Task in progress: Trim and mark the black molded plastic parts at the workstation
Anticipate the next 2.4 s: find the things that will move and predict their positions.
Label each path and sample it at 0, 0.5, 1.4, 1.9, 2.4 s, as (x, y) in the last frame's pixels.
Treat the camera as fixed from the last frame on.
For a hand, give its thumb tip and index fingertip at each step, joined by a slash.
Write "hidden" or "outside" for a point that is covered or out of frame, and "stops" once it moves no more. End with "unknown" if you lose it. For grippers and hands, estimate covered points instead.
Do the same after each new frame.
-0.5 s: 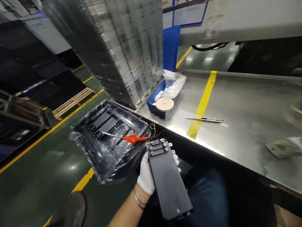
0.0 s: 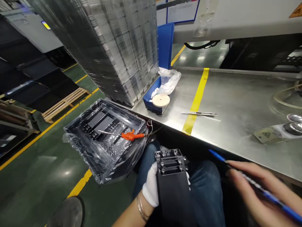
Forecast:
black molded plastic part: (173, 188) (172, 198) stops
blue marker pen: (255, 184) (215, 197) (206, 200) (198, 192) (196, 196)
left hand: (165, 158)/(186, 171) (158, 178)/(167, 170) unknown
right hand: (233, 174)/(229, 164) (196, 181)/(190, 175) (189, 187)/(182, 181) (181, 180)/(175, 175) (184, 187)/(177, 183)

